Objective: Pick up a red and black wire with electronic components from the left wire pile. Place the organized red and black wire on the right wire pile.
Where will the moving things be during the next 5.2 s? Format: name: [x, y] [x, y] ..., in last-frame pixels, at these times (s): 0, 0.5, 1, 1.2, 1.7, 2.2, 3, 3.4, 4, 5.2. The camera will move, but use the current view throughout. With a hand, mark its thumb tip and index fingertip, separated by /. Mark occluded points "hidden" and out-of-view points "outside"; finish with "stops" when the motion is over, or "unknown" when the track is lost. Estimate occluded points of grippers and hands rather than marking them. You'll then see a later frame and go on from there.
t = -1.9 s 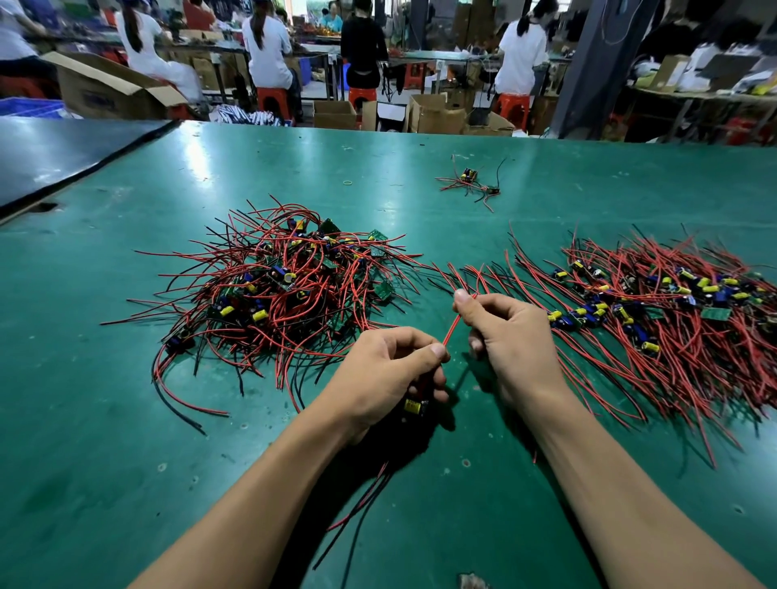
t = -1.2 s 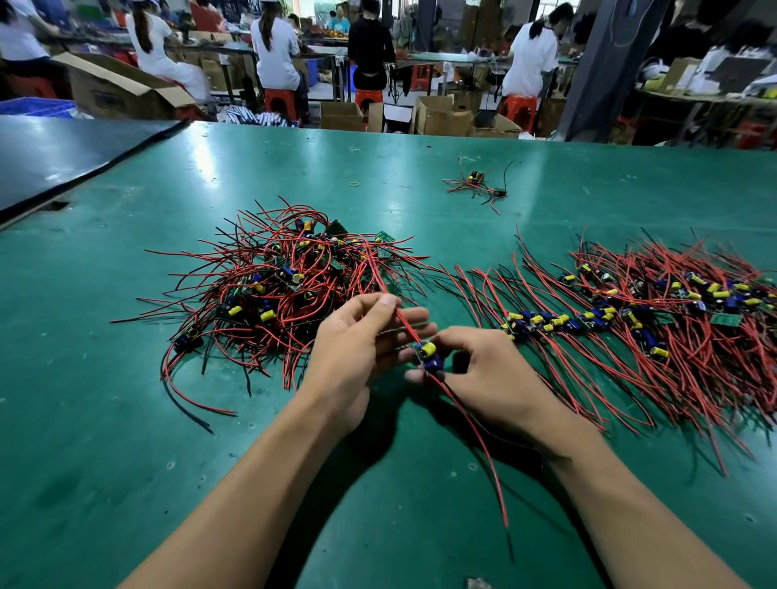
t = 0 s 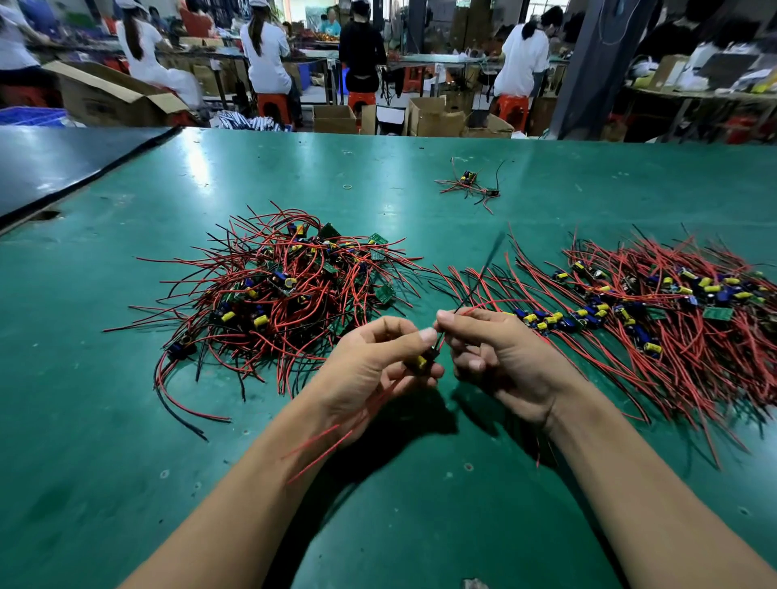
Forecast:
red and black wire with small circuit board: [425, 359] [433, 384] [430, 383] [429, 391] [427, 404] [419, 394] [415, 394] [411, 357] [430, 341] [491, 347]
left hand: [435, 337]/[421, 334] [434, 358]/[438, 359] [436, 358]/[439, 360] [442, 367]/[442, 366] [451, 365]/[457, 374] [448, 363]/[451, 369] [438, 355]/[440, 364] [370, 295]/[411, 319] [392, 296]/[414, 303] [367, 336]/[368, 330]
right hand: [437, 318]/[439, 326] [422, 332]/[422, 348] [424, 320]/[437, 347] [444, 299]/[449, 328] [452, 290]/[455, 328] [449, 304]/[468, 320] [490, 274]/[477, 303] [472, 279]/[455, 306] [421, 341]/[440, 335] [396, 339]/[392, 317]

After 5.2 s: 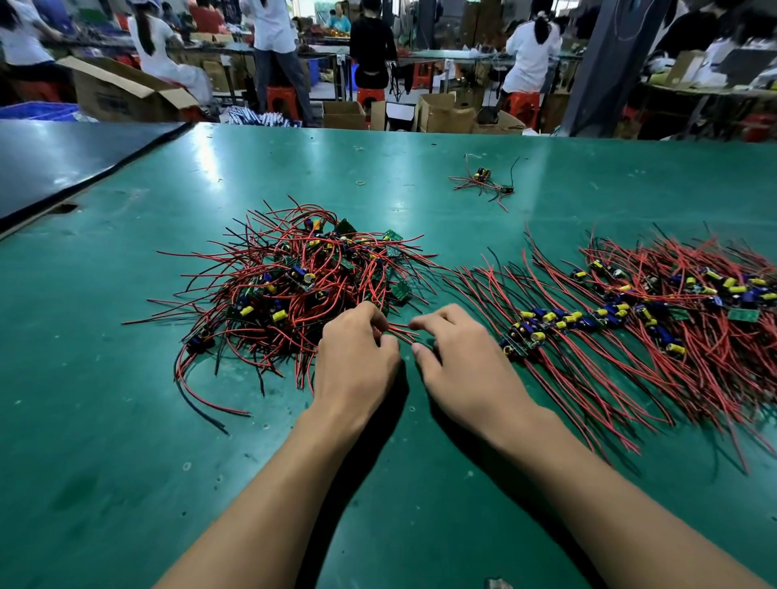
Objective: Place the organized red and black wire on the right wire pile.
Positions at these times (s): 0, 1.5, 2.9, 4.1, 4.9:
red and black wire with small circuit board: [378, 330] [430, 340] [439, 368] [430, 389] [431, 388]
left hand: [384, 332]/[385, 326] [435, 311]/[457, 317] [447, 346]/[454, 346] [456, 372]/[462, 377] [452, 373]/[456, 381]
right hand: [414, 336]/[409, 314] [426, 319]/[426, 313] [447, 308]/[445, 333] [502, 275]/[494, 296] [499, 279]/[514, 294]

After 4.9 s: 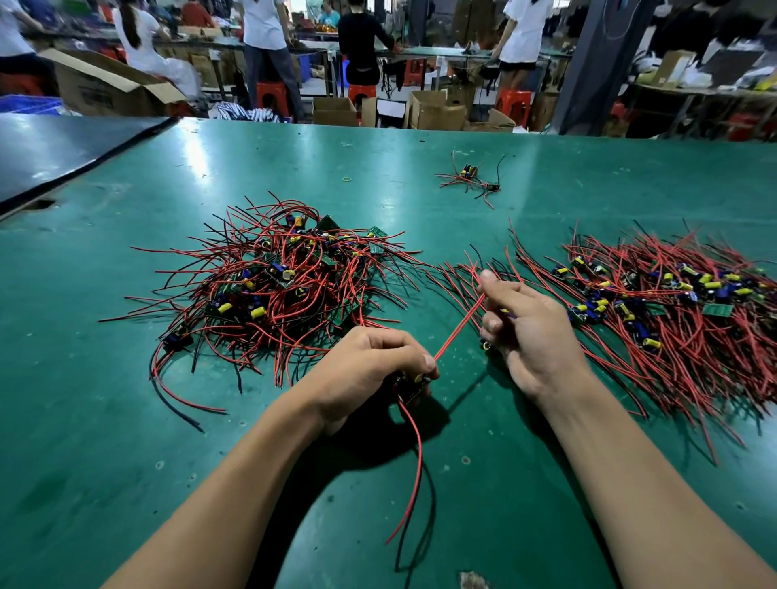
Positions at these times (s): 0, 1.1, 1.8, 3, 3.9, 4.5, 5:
red and black wire with small circuit board: [409, 384] [396, 310] [412, 339] [420, 388] [412, 403] [413, 408] [422, 429]
left hand: [430, 369]/[433, 377] [388, 297]/[381, 286] [404, 303]/[420, 315] [437, 358]/[440, 362] [428, 346]/[430, 357] [437, 351]/[438, 359] [428, 341]/[435, 349]
right hand: [478, 275]/[493, 290] [416, 295]/[415, 328] [419, 316]/[435, 333] [426, 323]/[431, 327] [423, 322]/[424, 337] [439, 301]/[420, 306] [426, 317]/[422, 317]

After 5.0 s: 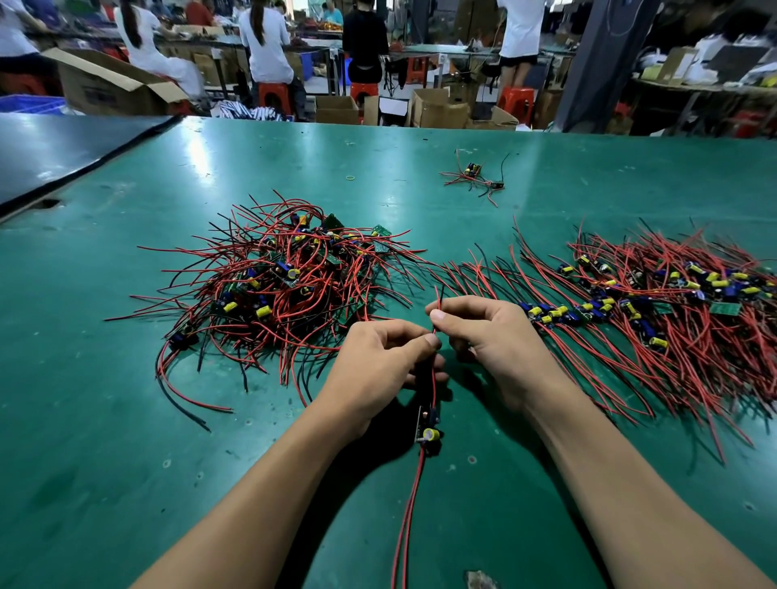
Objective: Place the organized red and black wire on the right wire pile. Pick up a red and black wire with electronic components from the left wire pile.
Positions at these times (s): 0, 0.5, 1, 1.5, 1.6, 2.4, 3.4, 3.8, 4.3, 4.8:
red and black wire with small circuit board: [427, 427] [425, 431] [423, 426] [429, 427] [443, 422] [433, 353] [541, 322] stops
red and black wire with small circuit board: hidden hidden hidden hidden hidden hidden [344, 325] [363, 333] [426, 328] [442, 341]
left hand: [433, 340]/[441, 348] [436, 341]/[443, 349] [432, 339]/[441, 347] [448, 343]/[456, 351] [457, 352]/[464, 358] [409, 322]/[417, 319] [362, 316]/[338, 293] [390, 332]/[367, 323] [437, 329]/[426, 323] [442, 329]/[444, 333]
right hand: [431, 316]/[427, 316] [448, 290]/[446, 291] [427, 319]/[427, 322] [462, 271]/[462, 301] [476, 267]/[472, 297] [422, 317]/[441, 303] [429, 337]/[431, 330] [442, 328]/[444, 326] [438, 300]/[421, 322] [446, 294]/[428, 297]

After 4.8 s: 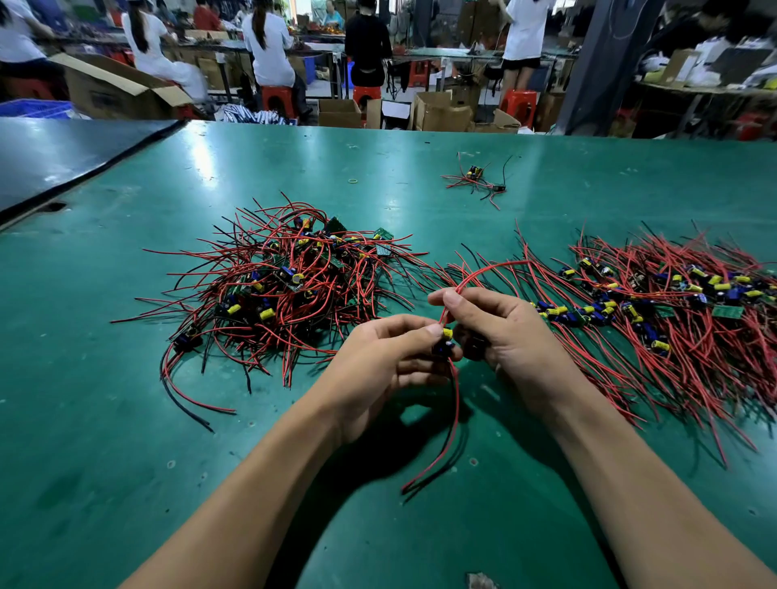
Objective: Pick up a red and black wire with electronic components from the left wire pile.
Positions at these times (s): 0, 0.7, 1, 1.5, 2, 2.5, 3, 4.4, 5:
red and black wire with small circuit board: [444, 344] [439, 365] [440, 359] [427, 376] [426, 387] [437, 403] [432, 407] [428, 386] [406, 309]
left hand: [444, 332]/[446, 336] [442, 343]/[444, 346] [434, 333]/[435, 333] [435, 356]/[435, 359] [444, 367]/[439, 370] [441, 341]/[451, 358] [441, 357]/[443, 365] [430, 334]/[433, 338] [372, 289]/[370, 290]
right hand: [448, 298]/[430, 300] [436, 305]/[432, 327] [440, 303]/[438, 324] [424, 330]/[426, 347] [464, 305]/[449, 307] [435, 317]/[422, 314] [432, 338]/[420, 341] [464, 287]/[446, 301] [424, 308]/[422, 307]

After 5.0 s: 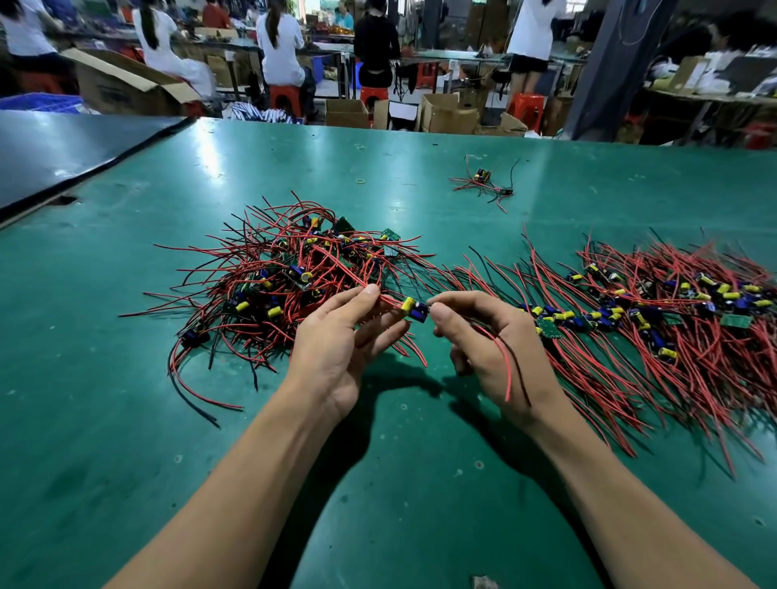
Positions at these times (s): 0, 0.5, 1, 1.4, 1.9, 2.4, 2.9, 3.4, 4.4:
red and black wire with small circuit board: [414, 310] [446, 297] [447, 335] [451, 350] [436, 354] [447, 371] [461, 392] [447, 404] [436, 393]
left hand: [380, 289]/[378, 290] [428, 312]/[449, 311] [442, 325]/[435, 318] [449, 345]/[445, 332] [442, 341]/[455, 338] [452, 358]/[454, 361] [458, 351]/[461, 357] [459, 370]/[456, 372] [448, 357]/[445, 361]
right hand: [433, 309]/[430, 308] [466, 288]/[454, 300] [446, 303]/[442, 319] [441, 322]/[442, 318] [436, 329]/[423, 322] [452, 315]/[453, 319] [438, 319]/[429, 327] [464, 313]/[452, 309] [435, 320]/[427, 331]

